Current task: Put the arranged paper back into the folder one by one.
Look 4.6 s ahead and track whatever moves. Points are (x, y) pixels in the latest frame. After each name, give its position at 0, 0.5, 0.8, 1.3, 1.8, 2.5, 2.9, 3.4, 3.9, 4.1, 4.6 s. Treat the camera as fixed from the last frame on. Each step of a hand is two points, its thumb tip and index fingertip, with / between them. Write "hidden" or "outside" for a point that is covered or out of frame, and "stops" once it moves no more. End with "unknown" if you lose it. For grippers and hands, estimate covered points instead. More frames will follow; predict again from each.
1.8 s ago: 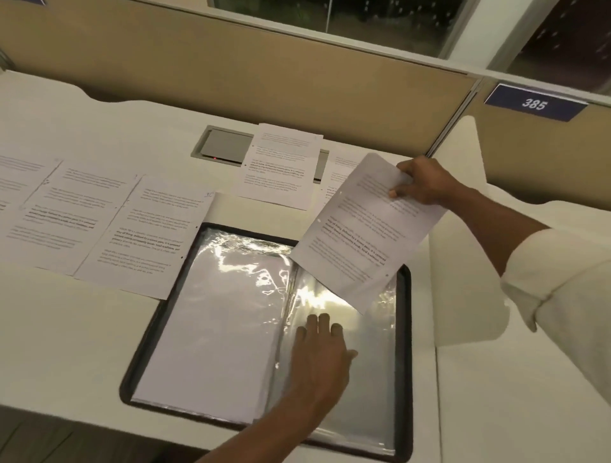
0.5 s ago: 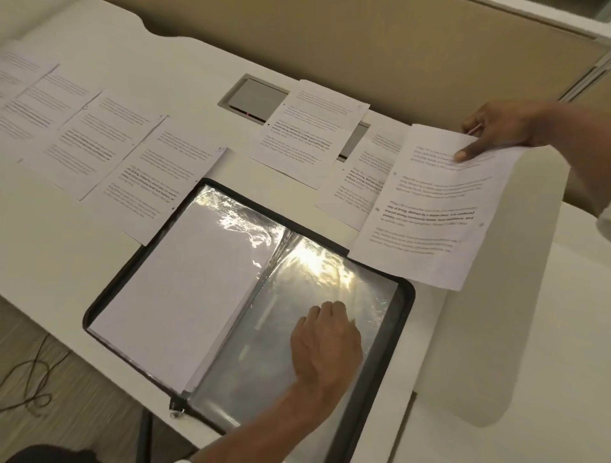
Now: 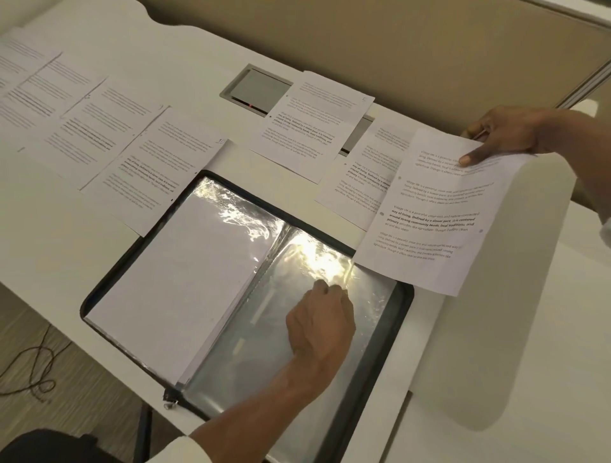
printed paper sheet: (437, 210) (431, 192) (386, 197) (363, 193) (362, 201) (358, 200) (356, 199) (355, 196) (363, 222) (354, 232) (348, 242)
clear plastic sleeve: (284, 344) (285, 334) (288, 339) (287, 338) (286, 337) (303, 348) (303, 348) (292, 345) stops
left hand: (340, 290)/(338, 301) (349, 309)/(343, 307) (344, 313)/(346, 316) (359, 331)/(359, 329) (365, 304)/(342, 290) (340, 283)/(330, 247) (336, 280)/(328, 252) (322, 254)/(325, 251) (333, 230)/(324, 222) (327, 197)/(314, 190) (321, 205)/(310, 198)
right hand: (460, 167)/(460, 157) (454, 148)/(458, 141) (406, 154)/(404, 142) (380, 154)/(385, 144) (384, 162)/(392, 156) (388, 161)/(394, 163) (388, 181)/(394, 184) (387, 207)/(393, 197) (385, 244)/(388, 232) (386, 251)/(389, 238) (381, 260)/(382, 245)

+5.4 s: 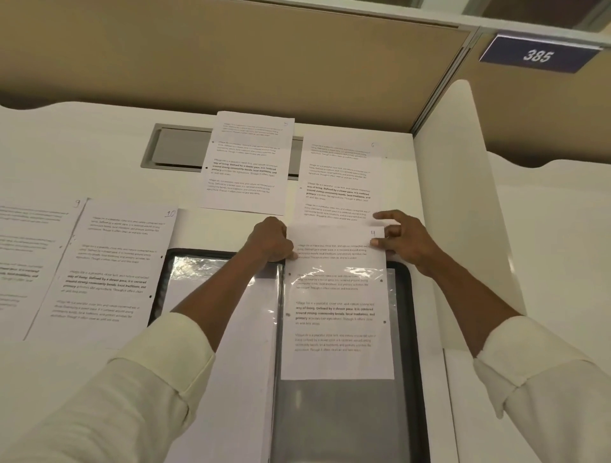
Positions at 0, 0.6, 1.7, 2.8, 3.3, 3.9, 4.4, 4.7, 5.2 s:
printed paper sheet: (336, 301) (337, 320) (334, 352) (334, 378) (336, 378) (326, 377) (249, 379) (216, 363) (216, 356)
clear plastic sleeve: (338, 363) (338, 363) (338, 363) (340, 368) (341, 368) (325, 370) (247, 371) (215, 356) (217, 347)
left hand: (297, 260)/(285, 249) (292, 248)/(291, 242) (314, 279)/(306, 257) (307, 286)/(308, 277) (317, 284)/(314, 268) (347, 360)/(319, 342) (203, 343)/(187, 375) (172, 317)/(160, 327) (181, 340)/(159, 326)
right hand: (371, 245)/(373, 223) (363, 253)/(360, 237) (356, 282)/(350, 271) (354, 292)/(348, 284) (358, 287)/(373, 275) (326, 412)/(334, 368) (284, 404)/(293, 364) (302, 391)/(306, 361) (356, 354)/(365, 319)

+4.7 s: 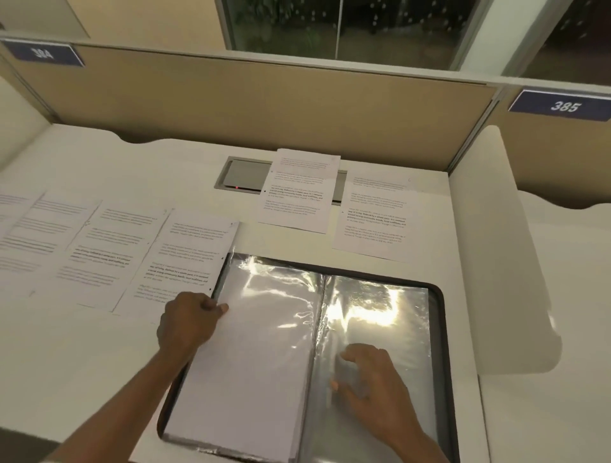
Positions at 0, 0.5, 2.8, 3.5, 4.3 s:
printed paper sheet: (299, 189) (299, 189) hidden (381, 248) (401, 243)
left hand: (228, 304)/(218, 311) (231, 328)/(216, 312) unknown
right hand: (333, 385)/(339, 359) (387, 364)/(397, 333) unknown

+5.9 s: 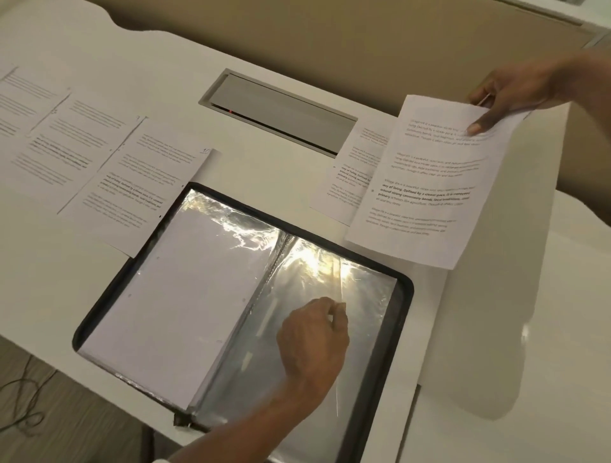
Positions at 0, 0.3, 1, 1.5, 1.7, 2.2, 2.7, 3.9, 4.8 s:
printed paper sheet: (432, 181) (424, 181) (368, 189) (350, 203) (350, 210) (345, 234) (328, 267) (313, 308) (308, 325)
clear plastic sleeve: (296, 344) (295, 345) (293, 348) (295, 345) (295, 344) (300, 348) (298, 347) (308, 343) (309, 341)
left hand: (342, 299)/(339, 309) (358, 307)/(343, 319) (355, 319)/(351, 317) (360, 315)/(352, 312) (374, 298)/(351, 309) (368, 342)/(336, 296) (384, 374)/(358, 298) (317, 421)/(288, 340) outside/(239, 374)
right hand: (469, 140)/(457, 134) (431, 149)/(422, 145) (396, 145)/(387, 139) (373, 160)/(371, 153) (378, 172)/(377, 166) (376, 198)/(375, 192) (359, 224)/(353, 217) (342, 263)/(336, 251) (307, 269)/(312, 240)

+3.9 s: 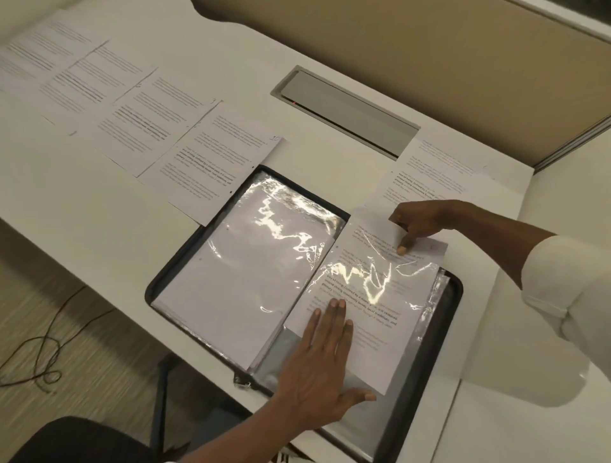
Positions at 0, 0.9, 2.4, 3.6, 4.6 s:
printed paper sheet: (365, 296) (368, 300) (371, 339) (295, 288) (251, 282)
clear plastic sleeve: (351, 329) (360, 320) (373, 332) (298, 280) (255, 276)
left hand: (374, 394)/(345, 320) (317, 427)/(301, 344) (273, 418)/(289, 363) (293, 306)/(286, 305) (233, 235)/(205, 229)
right hand: (398, 256)/(392, 245) (368, 257)/(372, 231) (378, 270)/(397, 251) (297, 354)/(289, 343) (302, 303)/(310, 291)

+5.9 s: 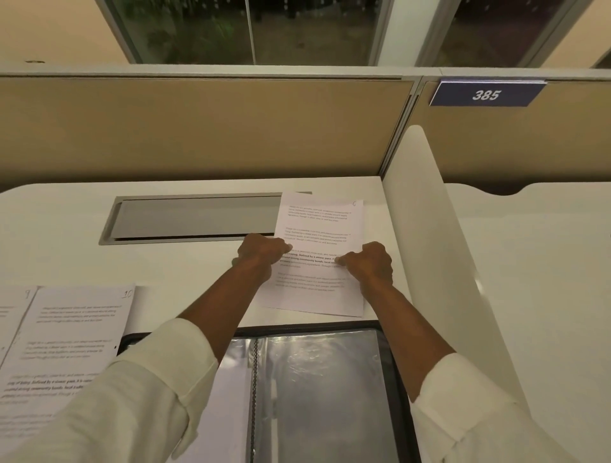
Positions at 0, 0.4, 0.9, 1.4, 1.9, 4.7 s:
printed paper sheet: (315, 254) (319, 256) (292, 368) outside outside hidden
left hand: (292, 245)/(275, 251) (292, 259)/(274, 260) (257, 358)/(248, 348) outside outside unknown
right hand: (334, 259)/(351, 259) (351, 263)/(357, 254) (340, 388)/(346, 362) (361, 438)/(375, 393) outside/(329, 436) unknown

